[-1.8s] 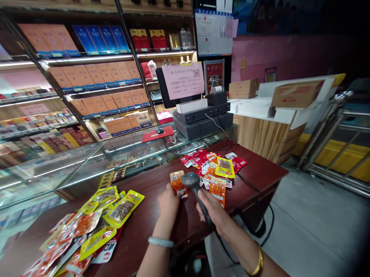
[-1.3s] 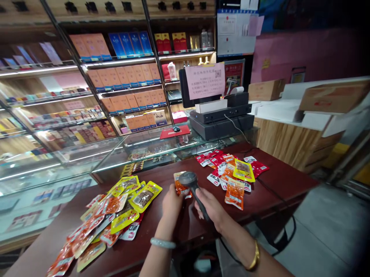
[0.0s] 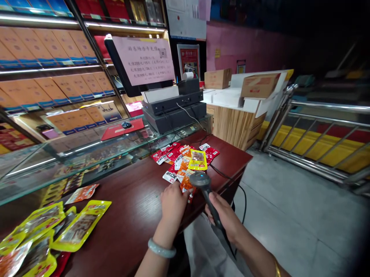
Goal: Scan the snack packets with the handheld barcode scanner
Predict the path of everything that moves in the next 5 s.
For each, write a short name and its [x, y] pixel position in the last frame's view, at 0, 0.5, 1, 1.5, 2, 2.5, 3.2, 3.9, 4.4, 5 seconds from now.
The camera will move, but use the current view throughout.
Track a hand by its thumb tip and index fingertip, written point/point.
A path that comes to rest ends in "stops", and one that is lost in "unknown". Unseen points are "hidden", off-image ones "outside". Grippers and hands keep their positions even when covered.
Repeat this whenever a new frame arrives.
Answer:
handheld barcode scanner: [203, 186] [174, 190] [108, 205] [176, 184] [179, 181] [125, 203] [146, 194] [216, 173] [204, 174] [153, 196]
orange snack packet: [187, 183] [161, 189] [92, 223] [98, 239] stops
red and white snack packet: [171, 175] [171, 175] [171, 175] [162, 178] [151, 182] [129, 198] [64, 246] stops
yellow snack packet: [198, 160] [198, 160] [198, 160] [198, 160] [198, 160] [198, 160] [198, 160] [198, 160] [178, 170] [142, 195]
left hand: [189, 190]/[180, 189] [163, 194]/[156, 195] [86, 219]/[63, 225] [165, 178]/[164, 174] [154, 186]/[147, 187] unknown
right hand: [210, 192]/[205, 197] [181, 199]/[178, 203] [113, 210]/[118, 218] [182, 188]/[181, 199] [185, 186]/[183, 195] [129, 209]/[133, 217] [153, 201]/[152, 208] [223, 179]/[218, 187] [210, 182]/[206, 190] [159, 205]/[159, 214]

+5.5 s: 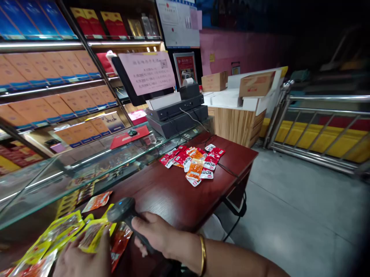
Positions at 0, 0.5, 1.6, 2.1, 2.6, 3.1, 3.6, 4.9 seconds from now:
handheld barcode scanner: [125, 214] [204, 176] [179, 184] [127, 211] [182, 191] [219, 180] [204, 187] [167, 193]
orange snack packet: [195, 168] [196, 165] [166, 182] [156, 198] [144, 218] stops
red and white snack packet: hidden hidden [202, 182] [202, 182] [202, 182] [204, 178] [180, 187] [98, 237]
left hand: [112, 223]/[95, 227] [190, 177]/[185, 175] [171, 190]/[164, 190] unknown
right hand: [135, 217]/[135, 227] [212, 182]/[208, 191] [187, 193]/[182, 200] [134, 214]/[136, 224] [190, 198]/[185, 205] [227, 186]/[220, 193] [212, 195]/[209, 203] [175, 200]/[171, 209]

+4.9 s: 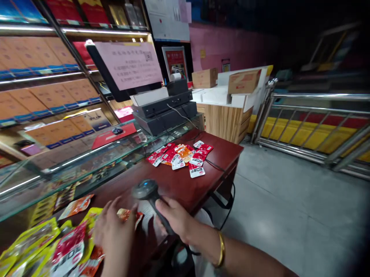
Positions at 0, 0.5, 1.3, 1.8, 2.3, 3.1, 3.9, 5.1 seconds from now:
handheld barcode scanner: [149, 194] [210, 171] [186, 177] [157, 192] [150, 192] [218, 164] [185, 176] [85, 220]
red and white snack packet: [197, 169] [193, 166] [170, 181] [141, 198] [114, 213] [95, 224] stops
red and white snack packet: [198, 158] [198, 158] [198, 158] [198, 158] [198, 158] [199, 159] [168, 178] [113, 214]
left hand: [132, 204]/[119, 198] [195, 171]/[187, 170] [173, 186]/[166, 187] [145, 200]/[136, 205] [132, 196]/[119, 196] [200, 165]/[192, 160] [172, 184]/[167, 184] [71, 232]/[36, 230]
right hand: [157, 200]/[155, 210] [217, 178]/[214, 188] [194, 186]/[191, 193] [164, 197]/[164, 207] [159, 196]/[156, 206] [225, 169]/[221, 180] [193, 184]/[192, 193] [95, 216]/[99, 231]

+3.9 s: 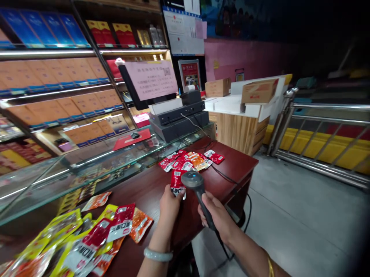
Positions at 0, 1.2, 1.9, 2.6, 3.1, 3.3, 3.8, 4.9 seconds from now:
handheld barcode scanner: [195, 185] [105, 214] [184, 150] [186, 145] [182, 147] [167, 156] [113, 195] [186, 170]
red and white snack packet: [178, 184] [126, 214] stops
red and white snack packet: [166, 164] [166, 164] [163, 164] [170, 161] [164, 167] [148, 180] [107, 220] [94, 204]
red and white snack packet: hidden [182, 172] [182, 172] [182, 172] [182, 172] [182, 172] [182, 172] [181, 185]
left hand: [181, 191]/[176, 190] [92, 224]/[67, 217] [176, 161]/[170, 158] [177, 161]/[168, 159] [161, 162]/[160, 166] [142, 172]/[141, 181] [92, 213]/[90, 226] [178, 187]/[180, 184]
right hand: [202, 193]/[201, 203] [114, 213]/[114, 227] [186, 149]/[188, 163] [188, 142]/[191, 156] [184, 143]/[189, 157] [169, 153]/[175, 168] [114, 188]/[124, 207] [189, 165]/[192, 183]

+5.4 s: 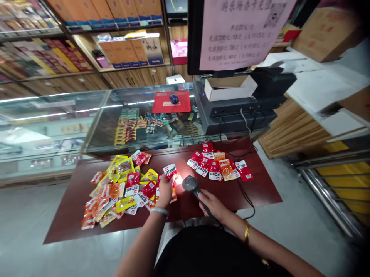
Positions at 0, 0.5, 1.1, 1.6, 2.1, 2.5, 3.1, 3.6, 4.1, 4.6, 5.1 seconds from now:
handheld barcode scanner: [193, 187] [173, 189] [206, 173] [195, 167] [167, 174] [184, 169] [213, 167] [181, 172] [169, 178] [176, 177] [221, 173]
red and white snack packet: [172, 174] [156, 172] [139, 170] [139, 170] [139, 170] [139, 170] [139, 170] hidden hidden hidden hidden
red and white snack packet: [195, 160] [195, 160] [194, 160] [181, 166] [154, 175] [148, 171] stops
red and white snack packet: [203, 167] [203, 167] [203, 167] [203, 167] [203, 167] [203, 167] [201, 165] [173, 174] [162, 178] [168, 176] [168, 176]
right hand: [199, 193]/[195, 195] [180, 195]/[179, 197] [212, 178]/[207, 183] [200, 173]/[198, 178] [171, 180]/[172, 185] [189, 173]/[188, 180] [218, 172]/[214, 179] [187, 178]/[187, 185] [174, 183]/[176, 189] [181, 181]/[181, 189] [227, 178]/[222, 186]

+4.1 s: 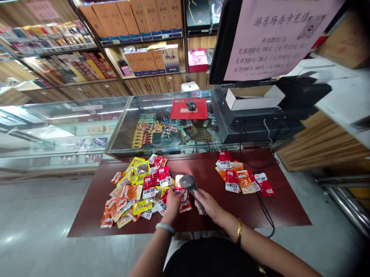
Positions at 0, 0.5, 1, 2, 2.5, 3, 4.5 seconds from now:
handheld barcode scanner: [188, 185] [195, 184] [243, 185] [191, 186] [199, 181] [243, 170] [201, 179]
red and white snack packet: [232, 182] [232, 182] [230, 175] [181, 185] [181, 176] stops
red and white snack packet: [223, 165] [223, 165] [223, 165] [223, 165] [223, 165] [225, 160] [173, 180]
left hand: [184, 189]/[178, 190] [176, 182]/[167, 179] [227, 183]/[223, 180] [184, 194]/[181, 194] [178, 183]/[168, 179] [222, 163]/[217, 160] [178, 181]/[170, 177]
right hand: [195, 191]/[195, 197] [201, 190]/[200, 197] [251, 192]/[243, 199] [197, 193]/[196, 199] [205, 187]/[202, 194] [251, 176]/[242, 182] [206, 186]/[203, 192]

